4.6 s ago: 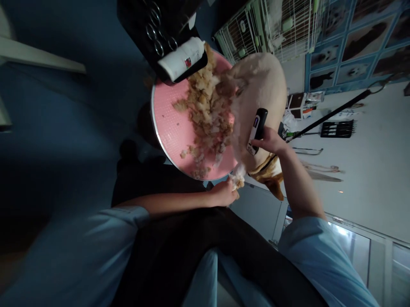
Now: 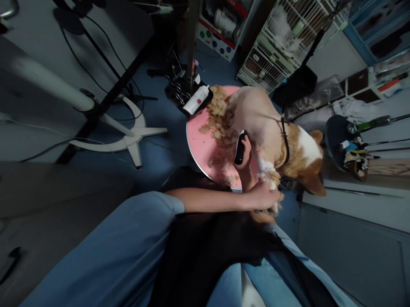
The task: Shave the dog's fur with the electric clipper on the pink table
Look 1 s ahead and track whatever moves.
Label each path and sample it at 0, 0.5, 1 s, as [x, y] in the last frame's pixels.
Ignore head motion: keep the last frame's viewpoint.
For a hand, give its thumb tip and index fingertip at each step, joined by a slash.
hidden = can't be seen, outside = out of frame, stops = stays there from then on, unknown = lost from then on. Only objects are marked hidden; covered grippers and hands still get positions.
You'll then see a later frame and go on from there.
black electric clipper: [241, 148] [246, 136] [252, 124]
tan and white corgi dog: [268, 132] [262, 125] [252, 113]
left hand: [276, 195]/[272, 194] [266, 197]/[266, 189] [268, 197]/[267, 186]

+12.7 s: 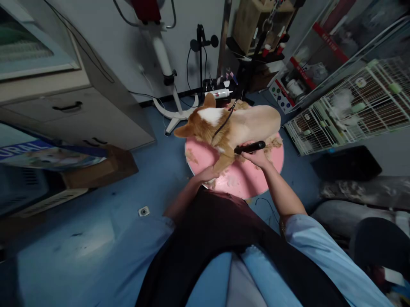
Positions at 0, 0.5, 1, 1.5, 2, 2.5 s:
black electric clipper: [250, 148] [244, 145] [247, 157] [247, 156] [258, 160] [257, 162]
tan and white corgi dog: [232, 126] [233, 126] [235, 126] [234, 127] [237, 127] [240, 133]
right hand: [240, 149]/[244, 144] [232, 150]/[236, 153] [235, 154]/[238, 155] [239, 153]/[243, 155] [251, 158]/[250, 159] [255, 159]/[251, 160]

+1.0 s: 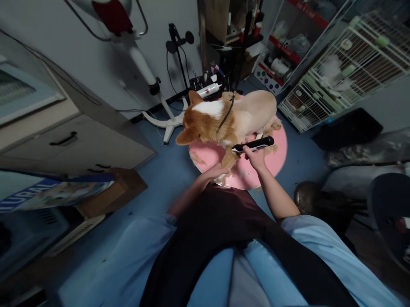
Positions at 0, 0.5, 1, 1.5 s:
black electric clipper: [254, 145] [254, 144] [265, 146] [263, 147]
tan and white corgi dog: [233, 118] [233, 119] [236, 118] [240, 123]
left hand: [227, 173]/[234, 165] [231, 168]/[233, 165] [231, 178]/[235, 171] [237, 183]/[237, 177]
right hand: [242, 145]/[244, 145] [246, 143]/[249, 144] [257, 145]/[256, 147] [261, 145]/[257, 147]

